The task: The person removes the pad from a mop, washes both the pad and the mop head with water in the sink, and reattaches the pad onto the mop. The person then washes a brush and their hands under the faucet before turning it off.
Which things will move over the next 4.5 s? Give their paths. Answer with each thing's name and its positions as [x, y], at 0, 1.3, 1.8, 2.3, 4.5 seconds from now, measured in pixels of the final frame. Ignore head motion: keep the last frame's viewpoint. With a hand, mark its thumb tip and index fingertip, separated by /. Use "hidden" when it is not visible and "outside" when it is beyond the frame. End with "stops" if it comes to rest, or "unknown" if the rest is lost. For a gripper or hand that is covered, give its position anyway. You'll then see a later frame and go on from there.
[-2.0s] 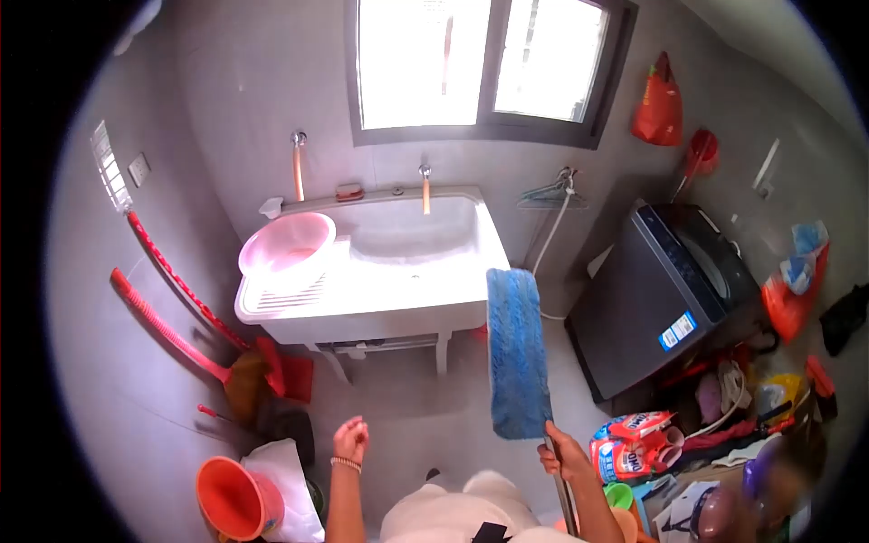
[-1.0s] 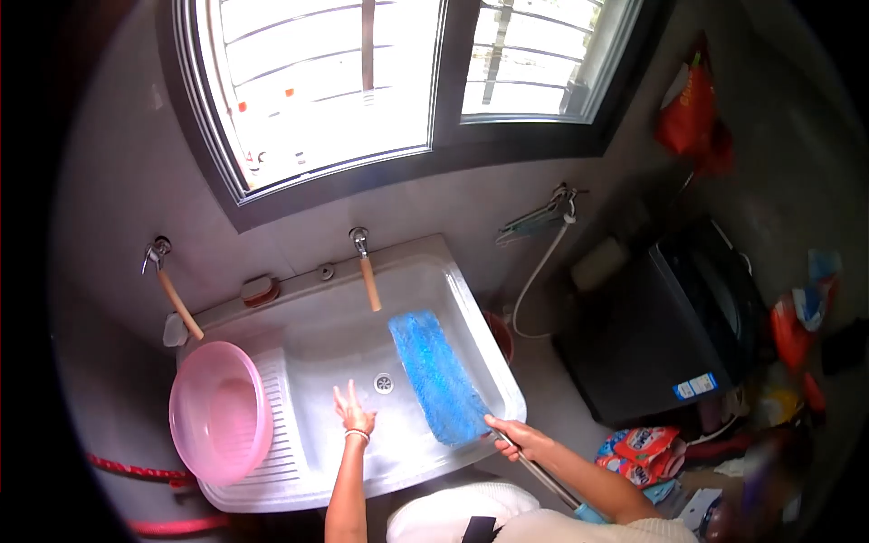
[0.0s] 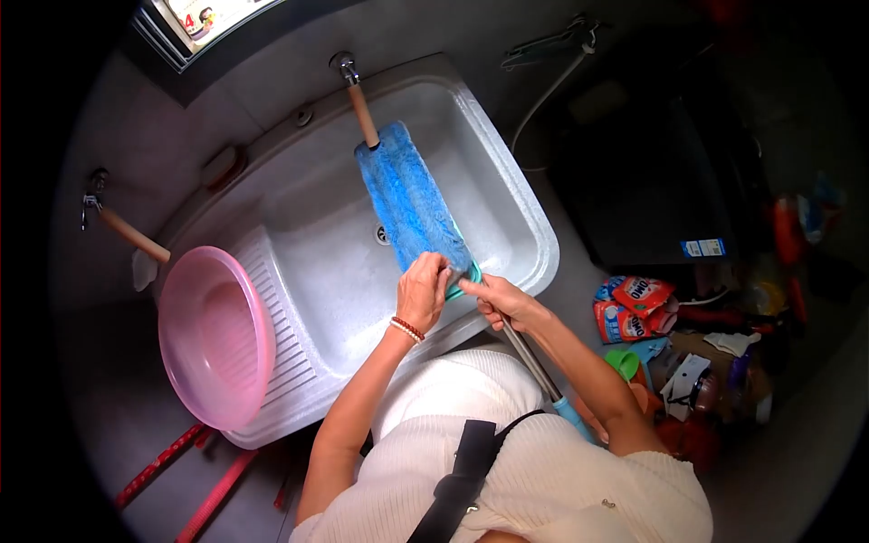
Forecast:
blue mop pad: [410, 204] [405, 194] [364, 203] [312, 188] [418, 229]
teal flat mop with metal handle: [486, 296] [482, 265] [504, 294] [579, 227] [624, 30]
left hand: [447, 271]/[444, 266] [346, 148]/[347, 141] [281, 145]/[278, 143] [260, 164]/[258, 162] [405, 253]/[403, 252]
right hand: [467, 275]/[474, 298] [519, 309]/[518, 322] [582, 358]/[583, 373] [644, 313]/[644, 331] outside

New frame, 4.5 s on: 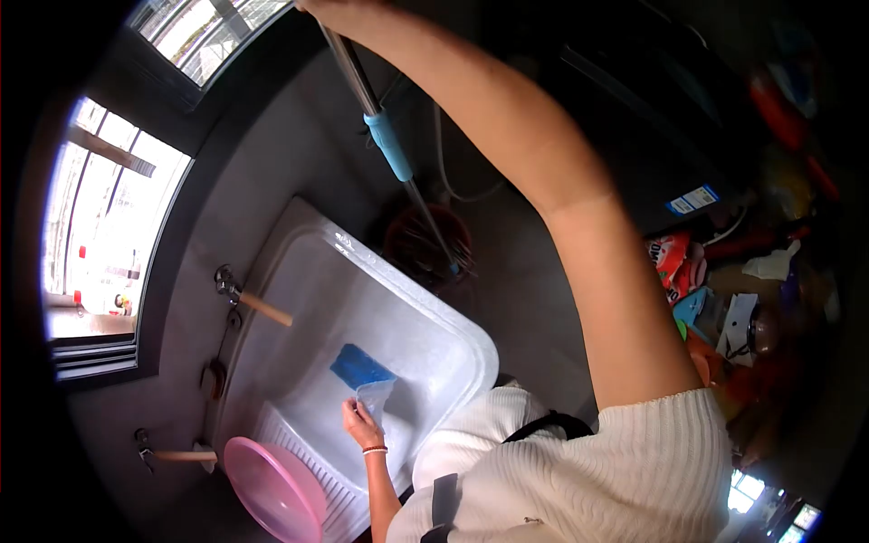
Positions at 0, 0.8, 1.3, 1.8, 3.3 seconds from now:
blue mop pad: [364, 375] [343, 389] [335, 401] [312, 410] [326, 373]
teal flat mop with metal handle: [364, 95] [253, 3] outside outside outside
left hand: [359, 404]/[358, 404] [355, 408]/[354, 408] [359, 412]/[358, 410] [315, 405]/[313, 403] [302, 315]/[305, 308]
right hand: outside [263, 38]/[265, 55] [259, 47]/[265, 57] [270, 264]/[264, 251] [228, 279]/[228, 275]

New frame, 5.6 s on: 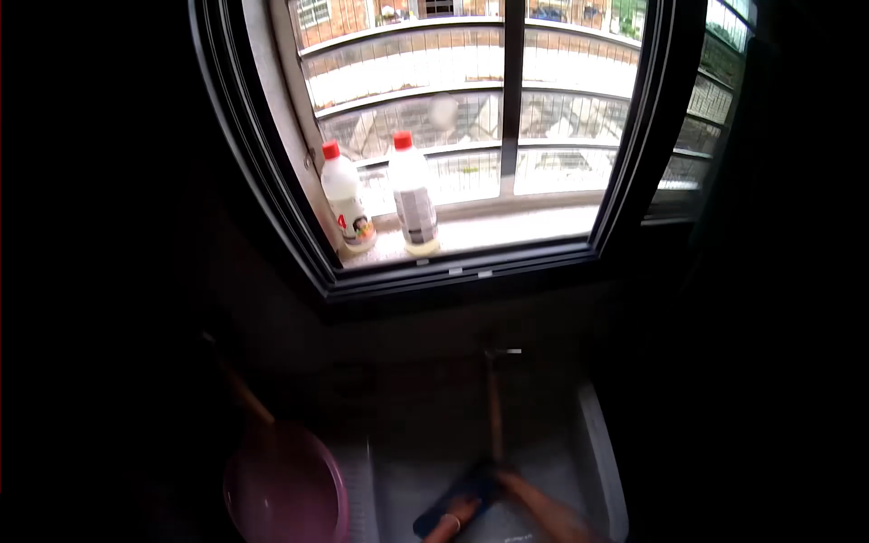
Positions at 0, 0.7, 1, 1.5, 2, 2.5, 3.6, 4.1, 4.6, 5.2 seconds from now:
blue mop pad: [462, 497] [476, 452] [484, 459] [485, 450] [485, 452] [494, 456] [495, 480] [487, 468] [487, 461] [495, 487]
pink scrub brush: [349, 376] [349, 376] [349, 376] [349, 376] [349, 376] [349, 376] [438, 450] [507, 455] [491, 488] [488, 472]
left hand: [481, 500]/[476, 496] [475, 441]/[481, 436] [470, 441]/[482, 442] [463, 444]/[482, 446] [466, 441]/[465, 433] [477, 485]/[467, 463] [505, 517]/[506, 498] [490, 528]/[501, 510] [491, 528]/[502, 512] outside/[505, 530]
right hand: [487, 468]/[484, 467] [462, 461]/[472, 466] [491, 431]/[492, 439] [457, 467]/[461, 463] [503, 434]/[502, 441] [516, 503]/[522, 495] [437, 450]/[422, 433] [504, 460]/[493, 449] [496, 487]/[478, 482] [493, 475]/[475, 469]

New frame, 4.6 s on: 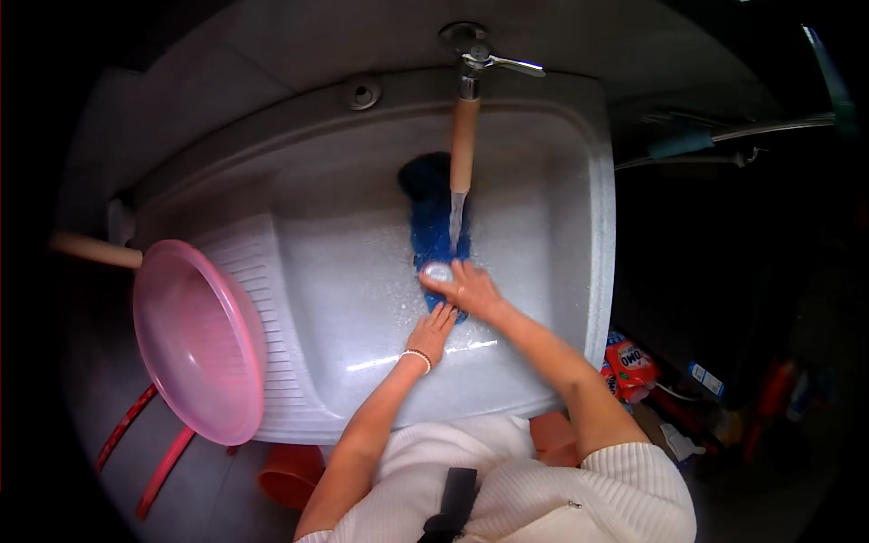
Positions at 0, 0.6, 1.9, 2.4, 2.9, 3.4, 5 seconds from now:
blue mop pad: [437, 233] [445, 272] [440, 289] [440, 293] [436, 300] [440, 301] hidden
pink scrub brush: [441, 277] [438, 253] [495, 198] [496, 175] [467, 242] [447, 249] hidden
left hand: [440, 334]/[454, 312] [439, 360]/[457, 338] [414, 347]/[426, 331] [413, 354]/[424, 338] [415, 358]/[426, 343] [407, 282]/[400, 258] unknown
right hand: [450, 281]/[426, 273] [446, 262]/[421, 253] [487, 217]/[483, 189] [483, 198]/[478, 176] [465, 257]/[452, 234] [433, 257]/[450, 222] unknown

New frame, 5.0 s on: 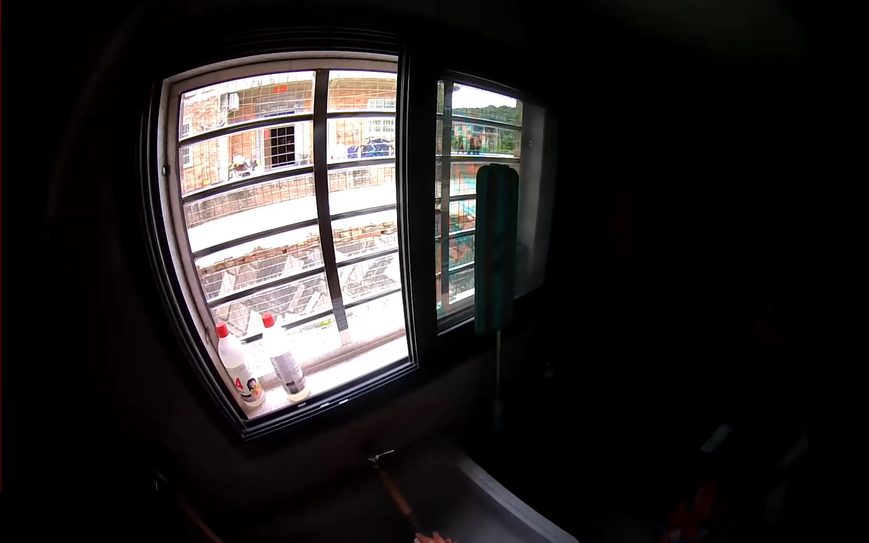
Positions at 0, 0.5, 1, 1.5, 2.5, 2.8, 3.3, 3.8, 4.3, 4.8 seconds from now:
pink scrub brush: hidden hidden hidden [471, 520] [462, 536] [465, 534] [501, 533] outside outside outside

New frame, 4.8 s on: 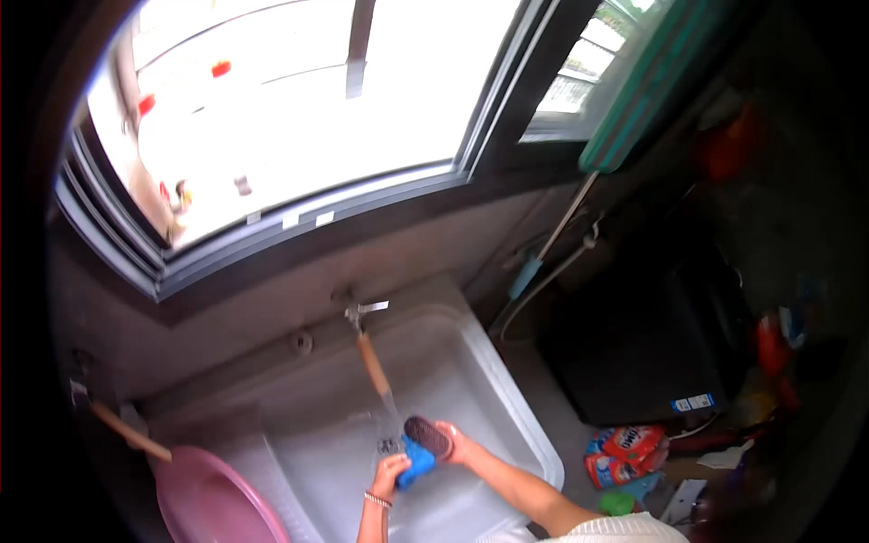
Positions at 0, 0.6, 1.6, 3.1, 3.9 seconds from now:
blue mop pad: [415, 460] [401, 470] [385, 452] [384, 436] [367, 421]
pink scrub brush: [428, 437] [393, 448] [408, 428] [397, 301] [408, 301]
left hand: [405, 458]/[411, 457] [408, 462]/[398, 429] [378, 462]/[373, 427] [389, 448]/[381, 408] [353, 420]/[329, 410]
right hand: [431, 424]/[414, 427] [387, 447]/[380, 422] [402, 416]/[399, 402] [400, 317]/[382, 302] [382, 435]/[375, 418]

